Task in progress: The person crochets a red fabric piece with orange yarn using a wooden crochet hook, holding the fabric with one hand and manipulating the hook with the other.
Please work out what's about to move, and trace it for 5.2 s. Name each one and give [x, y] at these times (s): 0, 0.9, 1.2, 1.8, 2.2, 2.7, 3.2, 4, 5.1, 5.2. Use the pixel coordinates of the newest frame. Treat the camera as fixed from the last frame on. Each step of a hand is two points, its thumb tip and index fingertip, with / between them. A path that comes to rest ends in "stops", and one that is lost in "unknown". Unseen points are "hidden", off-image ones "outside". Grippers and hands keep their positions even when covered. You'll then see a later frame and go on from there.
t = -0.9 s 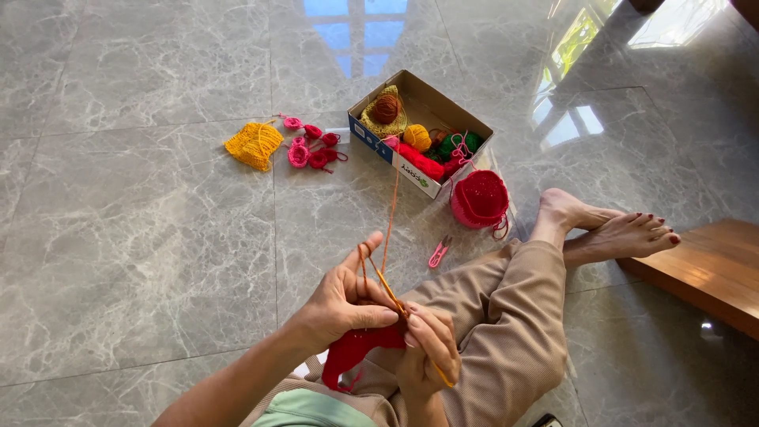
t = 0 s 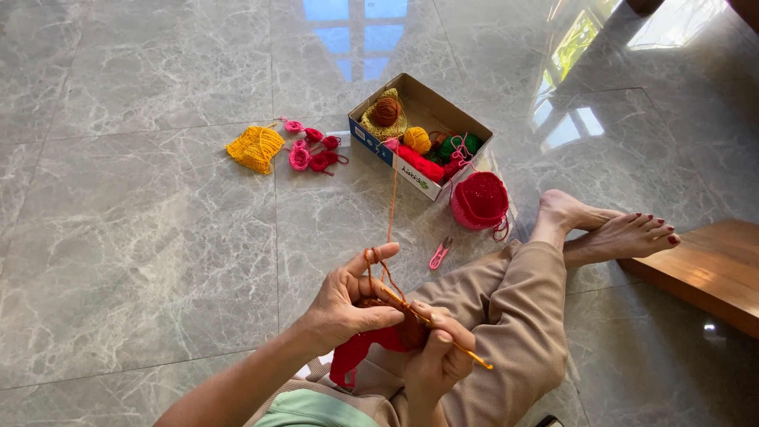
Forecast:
orange crochet hook: [436, 329] [450, 345] [462, 342] [432, 333] [468, 332] [458, 321] [456, 321] [454, 322] [422, 307] [422, 307]
left hand: [393, 320]/[397, 248] [381, 318]/[378, 228] [384, 321]/[388, 236] [386, 314]/[377, 240] [384, 310]/[371, 231] [390, 303]/[389, 252] [391, 301]/[397, 268] [393, 305]/[396, 294] [380, 314]/[386, 296] [381, 312]/[386, 296]
right hand: [439, 332]/[436, 322] [458, 360]/[453, 341] [478, 358]/[466, 339] [436, 347]/[435, 332] [483, 343]/[475, 328] [470, 324]/[461, 316] [469, 326]/[460, 316] [465, 326]/[456, 316] [436, 307]/[428, 306] [438, 307]/[428, 305]

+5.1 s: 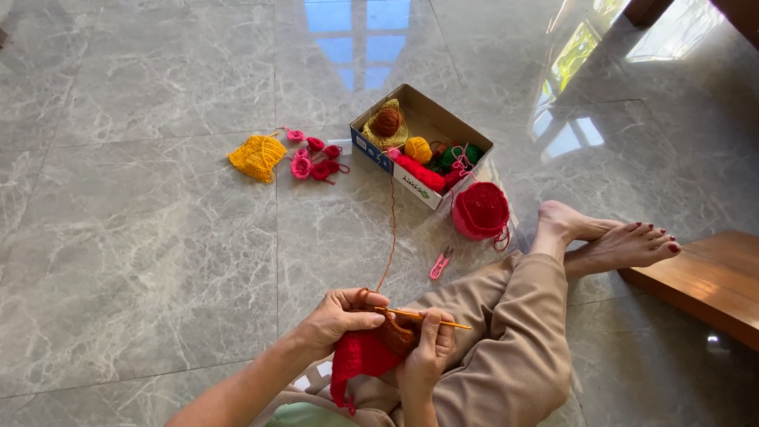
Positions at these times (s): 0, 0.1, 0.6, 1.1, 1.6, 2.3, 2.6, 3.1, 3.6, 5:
orange crochet hook: [420, 317] [420, 317] [434, 335] [456, 330] [412, 331] [402, 325] [403, 326] [402, 328] [471, 341] [432, 347]
left hand: [377, 323]/[383, 306] [378, 322]/[383, 306] [379, 318]/[380, 305] [386, 326]/[390, 316] [390, 328]/[395, 323] [386, 326]/[389, 323] [388, 323]/[392, 320] [388, 325]/[390, 320] [387, 319]/[383, 312] [388, 320]/[385, 313]
right hand: [433, 317]/[426, 316] [436, 317]/[426, 315] [436, 335]/[434, 328] [450, 323]/[443, 316] [402, 330]/[401, 317] [399, 324]/[398, 315] [401, 328]/[401, 319] [400, 330]/[398, 319] [496, 342]/[463, 330] [427, 341]/[422, 332]

